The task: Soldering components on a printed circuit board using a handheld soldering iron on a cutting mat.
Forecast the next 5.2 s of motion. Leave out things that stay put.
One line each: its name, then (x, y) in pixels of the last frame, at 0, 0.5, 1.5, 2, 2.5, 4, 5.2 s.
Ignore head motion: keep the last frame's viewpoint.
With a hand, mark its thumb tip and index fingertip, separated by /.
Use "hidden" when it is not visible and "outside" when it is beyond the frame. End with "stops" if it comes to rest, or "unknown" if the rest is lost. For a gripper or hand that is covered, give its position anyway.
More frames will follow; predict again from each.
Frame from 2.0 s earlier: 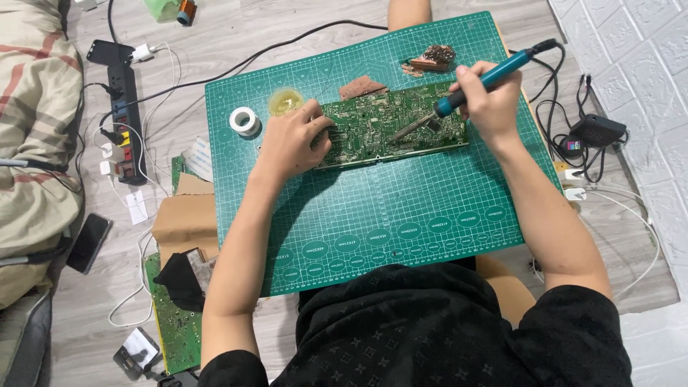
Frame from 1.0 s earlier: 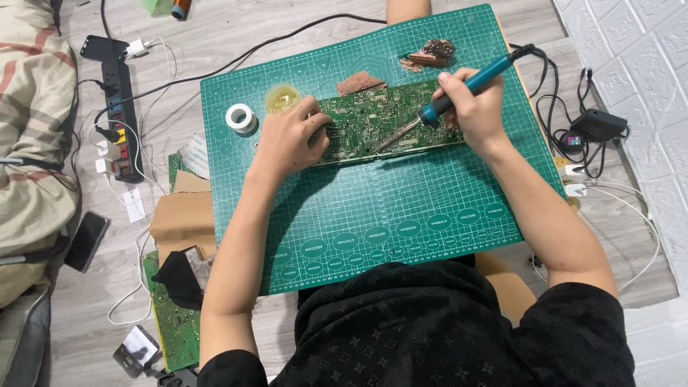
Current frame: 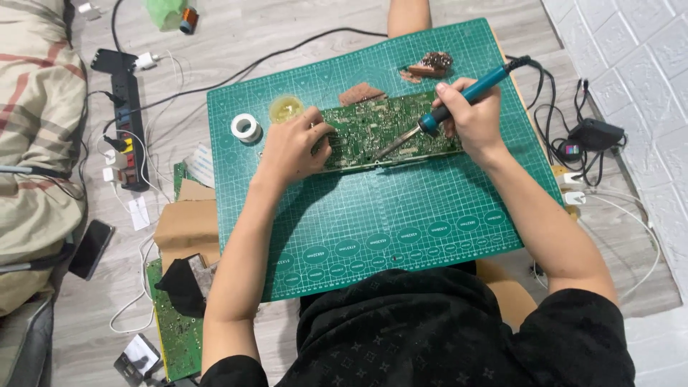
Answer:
teal soldering iron: (446, 111) (449, 103) (452, 100) (452, 102) (452, 101) (485, 103) (504, 110)
left hand: (325, 138)/(327, 130) (326, 138)/(328, 127) (326, 138)/(328, 128) (327, 140)/(326, 131) (327, 142)/(327, 132) (337, 121)/(346, 120) (333, 123)/(346, 109)
right hand: (442, 84)/(438, 104) (446, 77)/(440, 97) (458, 66)/(450, 90) (456, 69)/(448, 91) (451, 72)/(445, 92) (496, 71)/(481, 100) (514, 81)/(508, 108)

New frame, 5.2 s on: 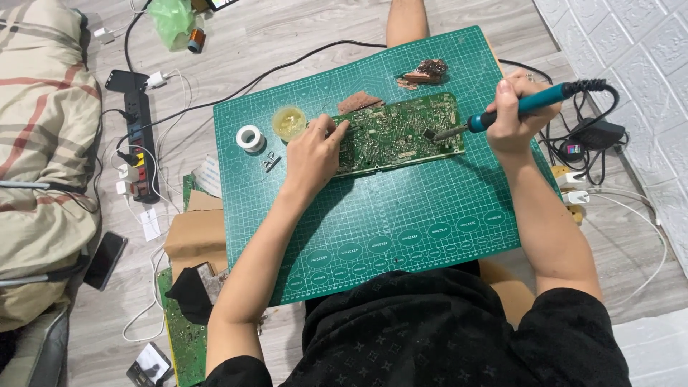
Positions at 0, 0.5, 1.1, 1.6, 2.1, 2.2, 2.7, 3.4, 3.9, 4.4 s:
teal soldering iron: (499, 114) (496, 117) (494, 120) (485, 92) (448, 105) stops
left hand: (333, 133)/(345, 120) (332, 132)/(343, 120) (336, 133)/(342, 120) (335, 139)/(336, 128) (335, 142)/(337, 138) stops
right hand: (507, 86)/(503, 112) (499, 94)/(493, 119) (503, 96)/(497, 122) (512, 60)/(488, 84) (450, 78)/(446, 96) (454, 77)/(447, 94) stops

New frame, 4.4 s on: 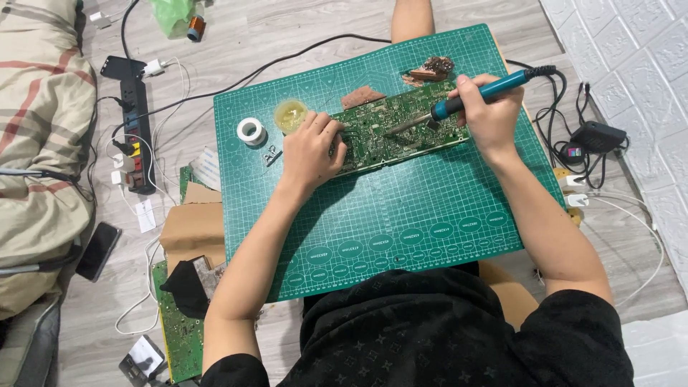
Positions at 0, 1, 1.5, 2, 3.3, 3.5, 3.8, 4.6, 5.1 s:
teal soldering iron: (456, 104) (455, 107) (455, 108) (469, 102) stops
right hand: (462, 77)/(453, 94) (459, 79)/(451, 95) (461, 82)/(451, 100) (477, 77)/(472, 93) (476, 76)/(472, 91) (475, 76)/(471, 91) (474, 77)/(469, 92) stops

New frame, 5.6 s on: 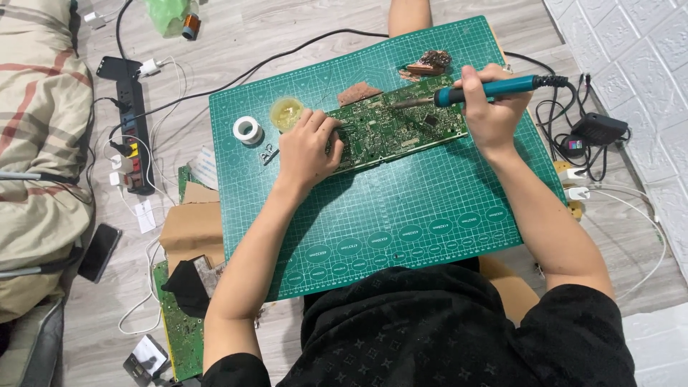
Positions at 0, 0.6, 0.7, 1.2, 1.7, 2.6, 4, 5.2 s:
teal soldering iron: (462, 95) (461, 95) (460, 95) (459, 96) (450, 103) (445, 105) (455, 99) (453, 100)
right hand: (465, 71)/(461, 85) (464, 73)/(461, 86) (462, 73)/(457, 85) (459, 76)/(456, 87) (443, 92)/(441, 92) (434, 89)/(440, 101) (455, 82)/(450, 88) (450, 83)/(449, 93)

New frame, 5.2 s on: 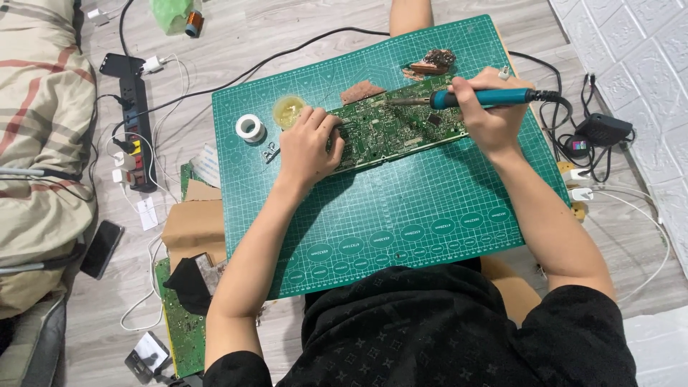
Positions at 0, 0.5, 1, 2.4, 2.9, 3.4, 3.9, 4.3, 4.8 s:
teal soldering iron: (457, 99) (455, 100) (455, 99) (451, 114) (454, 115) (454, 114) (454, 115) (454, 117) (453, 124)
right hand: (454, 82)/(452, 92) (455, 81)/(450, 92) (455, 80)/(449, 89) (446, 90)/(447, 112) (449, 90)/(450, 114) (451, 90)/(450, 114) (453, 87)/(453, 114) (450, 92)/(449, 117) (446, 98)/(453, 124)

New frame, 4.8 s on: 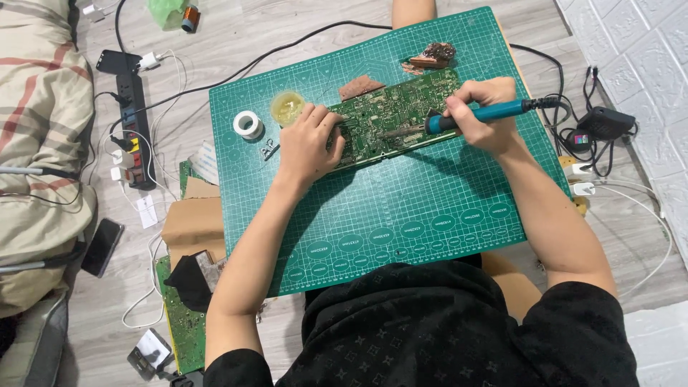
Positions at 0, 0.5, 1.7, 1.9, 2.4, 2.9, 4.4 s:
left hand: (336, 128)/(338, 122) (336, 129)/(340, 123) (363, 152)/(346, 155) (362, 151)/(348, 158) (362, 147)/(349, 156) (360, 148)/(347, 158) (346, 130)/(350, 123)

